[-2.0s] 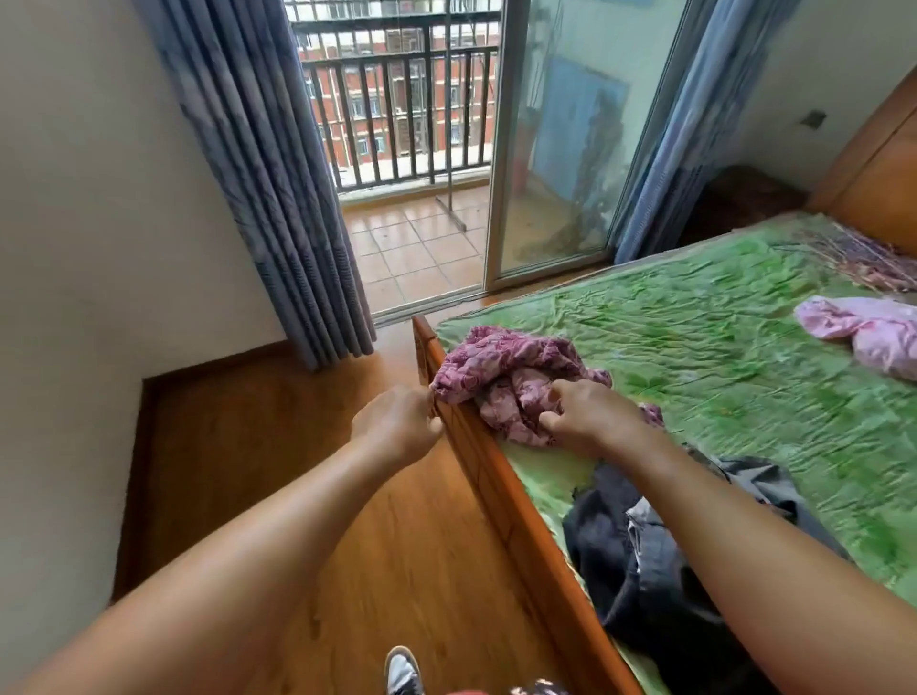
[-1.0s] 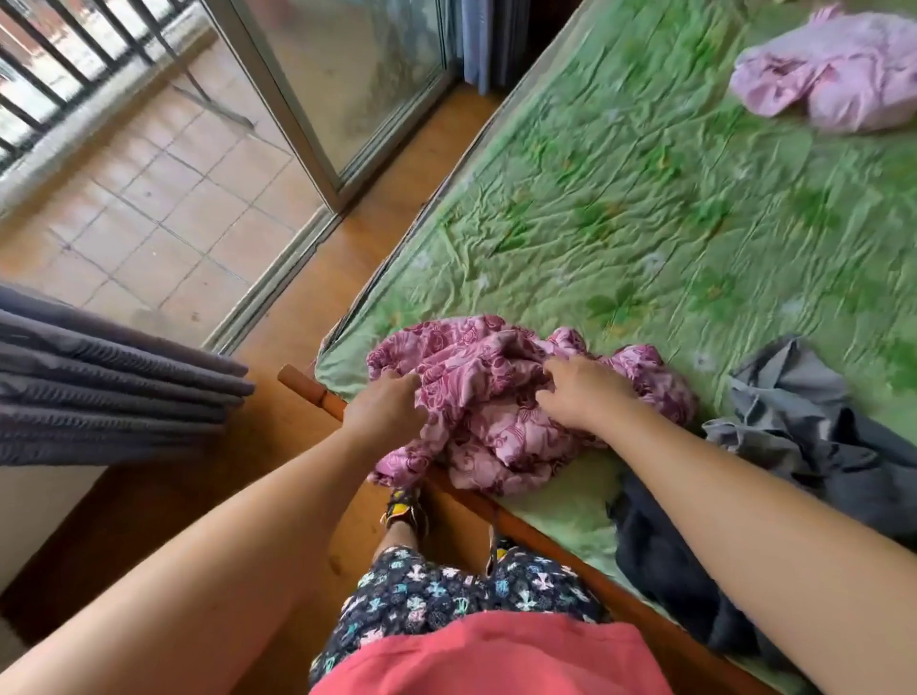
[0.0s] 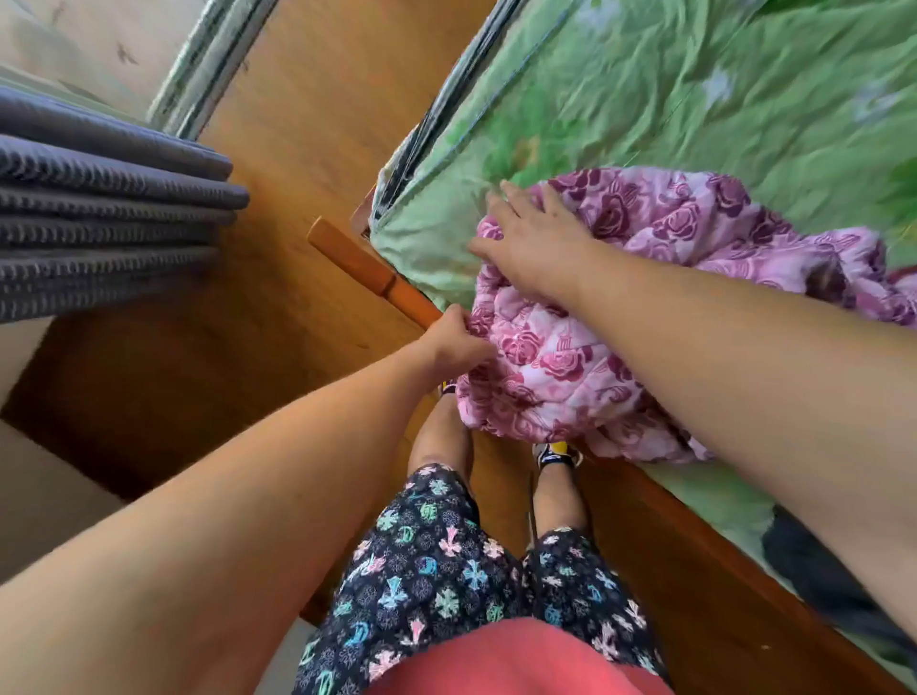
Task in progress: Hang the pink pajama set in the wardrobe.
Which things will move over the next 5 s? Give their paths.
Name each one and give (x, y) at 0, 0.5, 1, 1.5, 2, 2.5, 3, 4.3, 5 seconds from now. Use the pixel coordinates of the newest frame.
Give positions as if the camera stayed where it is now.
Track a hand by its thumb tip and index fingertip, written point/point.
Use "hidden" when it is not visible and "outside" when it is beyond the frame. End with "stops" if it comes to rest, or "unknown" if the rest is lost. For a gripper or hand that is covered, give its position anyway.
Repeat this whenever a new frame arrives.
pink floral pajama pants: (630, 308) (650, 352) outside hidden hidden hidden hidden hidden hidden
left hand: (492, 353)/(473, 330) (558, 358)/(537, 332) unknown
right hand: (520, 284)/(476, 238) (695, 190)/(639, 193) unknown

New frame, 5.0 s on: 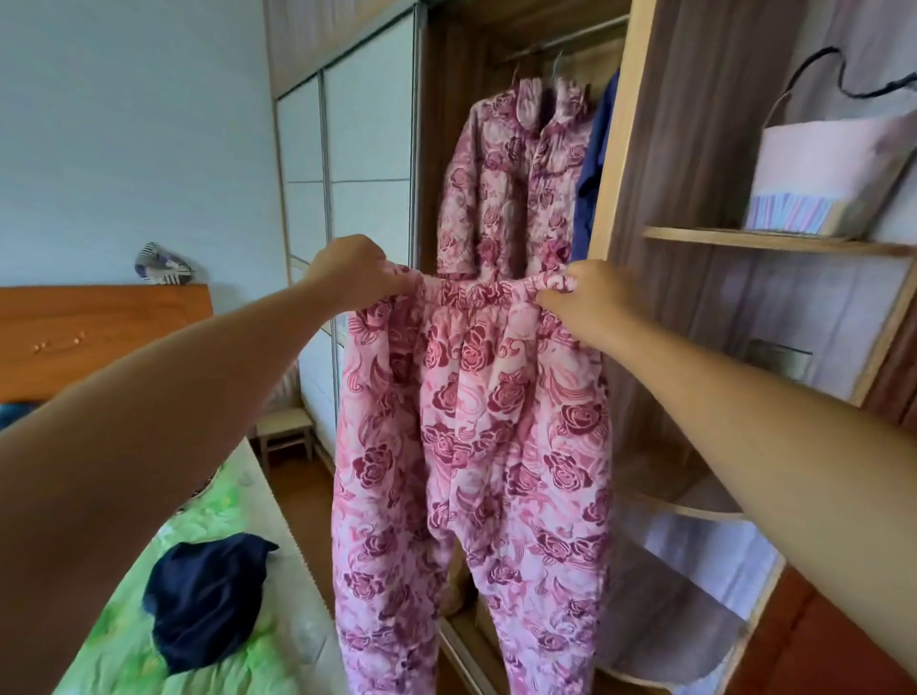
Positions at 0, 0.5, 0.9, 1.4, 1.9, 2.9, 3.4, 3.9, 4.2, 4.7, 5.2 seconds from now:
pink floral pajama pants: (473, 466) (454, 388) (461, 350) (482, 277) (493, 210) (510, 340) (498, 315) (466, 272) stops
left hand: (419, 273)/(366, 290) (414, 268)/(381, 281) (424, 244)/(397, 255) (491, 218)/(470, 222) (528, 154)/(511, 162) (513, 322)/(518, 311) (517, 292)/(522, 286) (508, 241)/(513, 235) (498, 207)/(499, 206) (503, 173)/(503, 175) (532, 138)/(536, 144)
right hand: (538, 291)/(574, 302) (500, 271)/(520, 278) (500, 247)/(513, 256) (554, 216)/(566, 220) (591, 159)/(590, 158) (550, 330)/(554, 328) (540, 290)/(549, 285) (527, 238)/(540, 238) (519, 214)/(528, 218) (586, 89)/(601, 63) (634, 90)/(649, 75)

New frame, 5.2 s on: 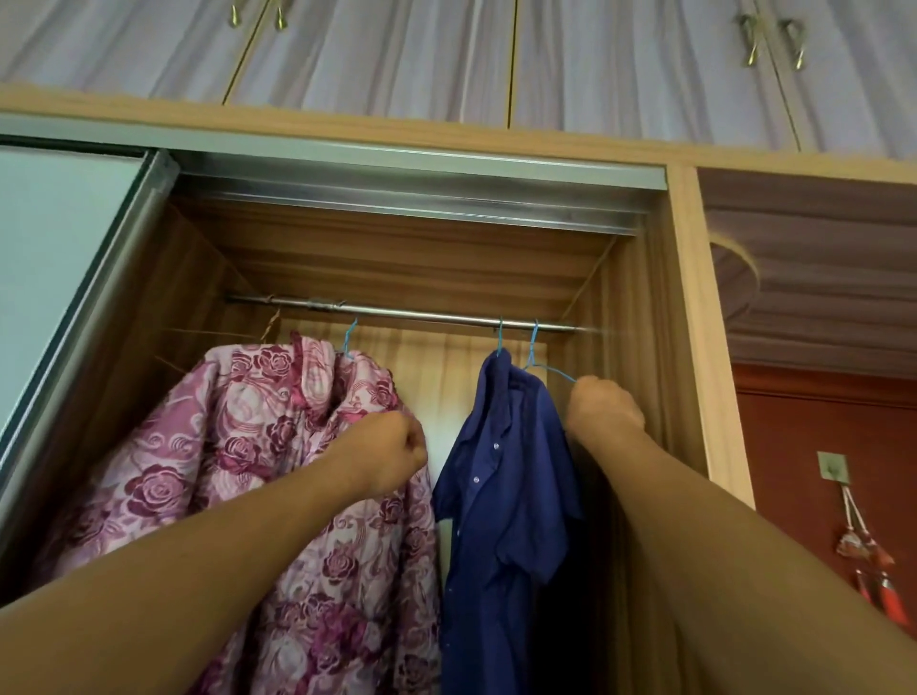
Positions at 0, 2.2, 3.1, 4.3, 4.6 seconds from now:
blue wire hanger: (552, 373) outside (350, 649) (310, 606) (321, 613)
left hand: (418, 445)/(420, 457) outside (300, 644)/(312, 638) (285, 619)/(297, 619) (314, 622)/(330, 620)
right hand: (588, 415)/(588, 399) (442, 485)/(444, 498) (448, 529)/(441, 542) (441, 579)/(439, 588) (401, 587)/(410, 602)

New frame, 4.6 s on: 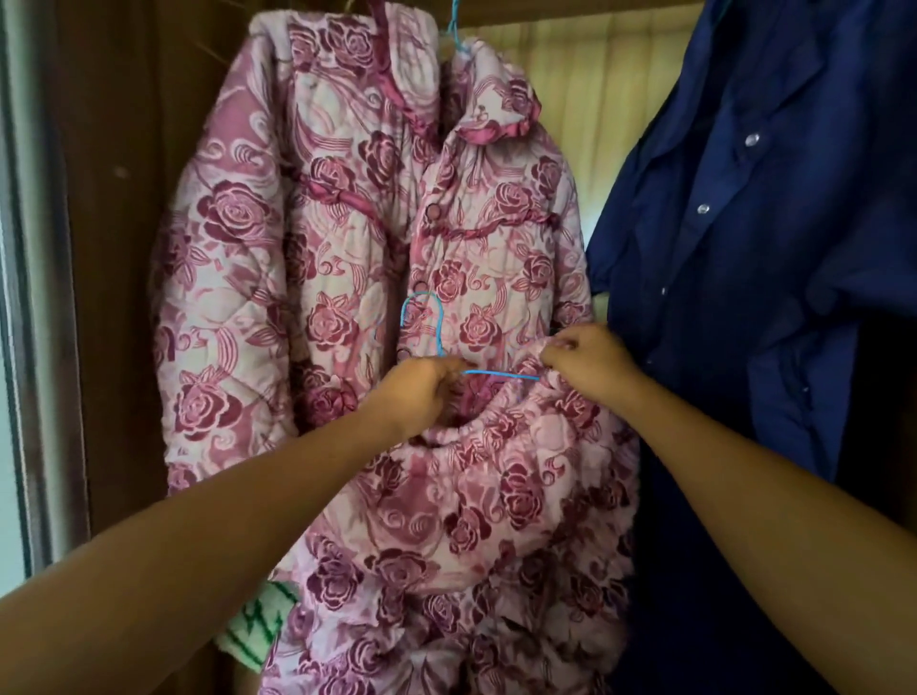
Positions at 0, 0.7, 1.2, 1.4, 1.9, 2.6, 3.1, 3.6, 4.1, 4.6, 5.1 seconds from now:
pink floral pajama pants: (473, 530) (501, 488) (468, 364) (428, 294) (460, 219) (446, 193) (453, 255) (402, 351) (421, 444) (474, 494) (497, 469)
blue wire hanger: (456, 373) (518, 301) (531, 151) (539, 93) (559, 58) (526, 5) (515, 16) stops
left hand: (447, 380)/(466, 380) (422, 374)/(413, 320) (397, 161)/(373, 116) (407, 75)/(382, 26) (464, 4)/outside outside (460, 56)/outside (406, 268)/(402, 172) (432, 516)/(470, 443) (493, 490)/(523, 422) (486, 517)/(518, 478)
right hand: (546, 354)/(559, 371) (595, 336)/(613, 331) (603, 221)/(624, 227) (603, 184)/(629, 200) (589, 144)/(602, 159) (546, 86)/(552, 99) (533, 134)/(544, 125) (414, 325)/(446, 326) (449, 541)/(465, 536) (509, 606)/(520, 624) (496, 679)/(522, 654)

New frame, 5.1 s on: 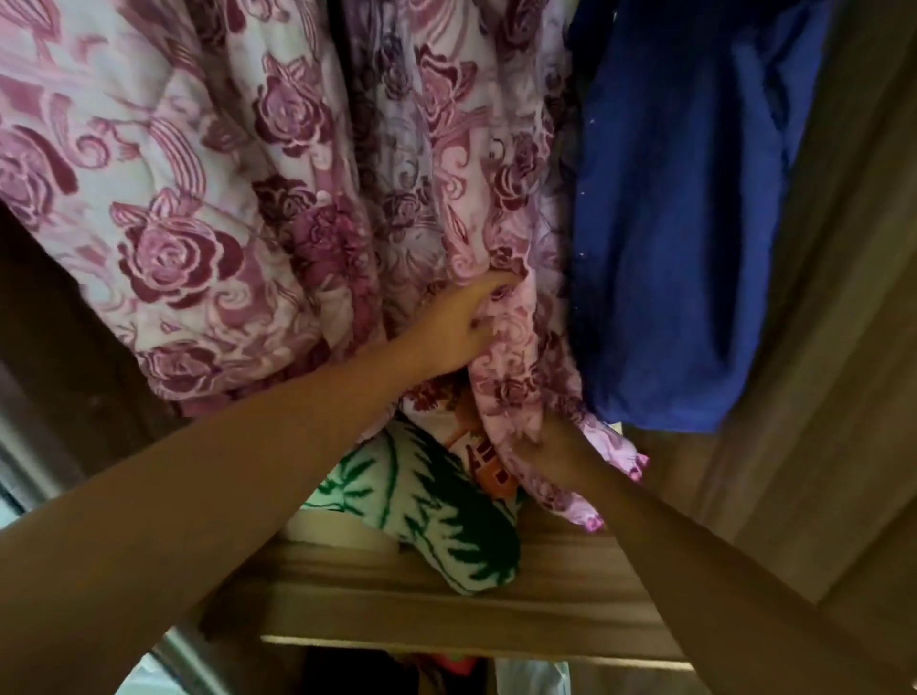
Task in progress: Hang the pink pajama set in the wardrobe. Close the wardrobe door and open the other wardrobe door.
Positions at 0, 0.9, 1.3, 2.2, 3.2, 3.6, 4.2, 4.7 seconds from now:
pink floral pajama pants: (502, 265) (325, 195) (325, 195) (325, 195) hidden hidden hidden hidden
white sliding wardrobe door with tree band: (14, 509) (14, 509) (14, 509) outside (238, 200) (413, 201) (468, 222) (467, 248)
left hand: (483, 323)/(508, 280) (257, 671)/(245, 648) outside (64, 495)/(42, 411) (578, 557)/(686, 435) (744, 558)/(874, 448) (824, 557)/outside (841, 591)/outside
right hand: (503, 452)/(516, 432) (401, 621)/(429, 571) (91, 578)/(160, 459) outside (824, 310)/outside outside outside outside

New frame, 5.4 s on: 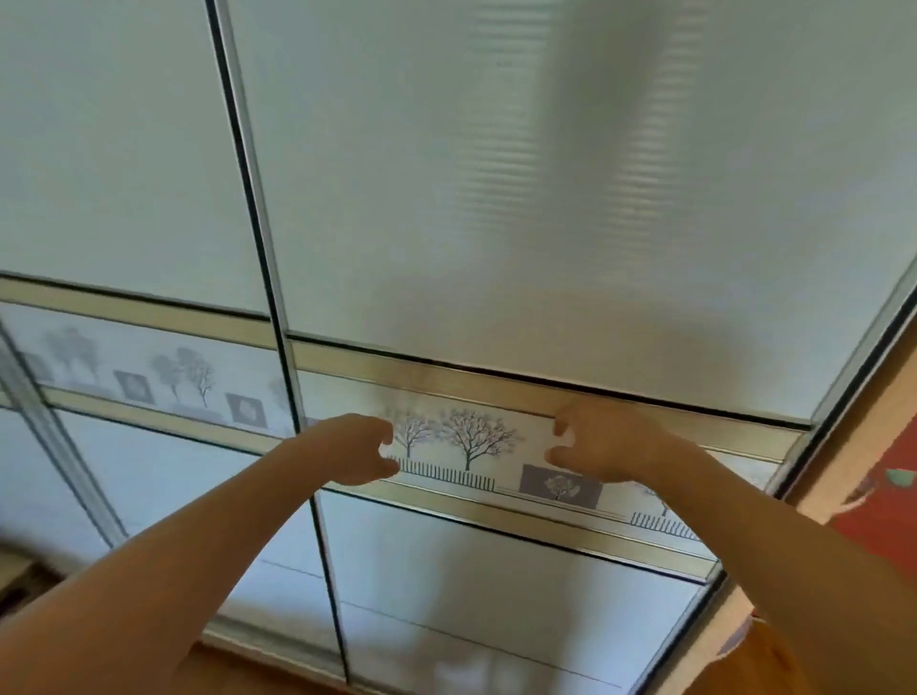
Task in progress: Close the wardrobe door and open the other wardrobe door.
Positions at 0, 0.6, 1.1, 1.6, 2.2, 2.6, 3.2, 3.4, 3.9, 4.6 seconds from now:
white sliding wardrobe door with tree band: (143, 344) (143, 344) (143, 344) (143, 344) (143, 344) (143, 344) (143, 344) (143, 344) (143, 344) (262, 158)
left hand: (401, 463)/(391, 434) (176, 571)/(150, 559) outside outside outside outside (55, 458)/(84, 445) (53, 439)/(86, 425) outside/(27, 192) (25, 112)/(25, 66)
right hand: (541, 453)/(554, 432) (298, 497)/(298, 478) (125, 498)/(127, 482) outside outside outside (127, 448)/(169, 437) (123, 428)/(168, 416) (60, 199)/(118, 178) (143, 243)/(147, 154)

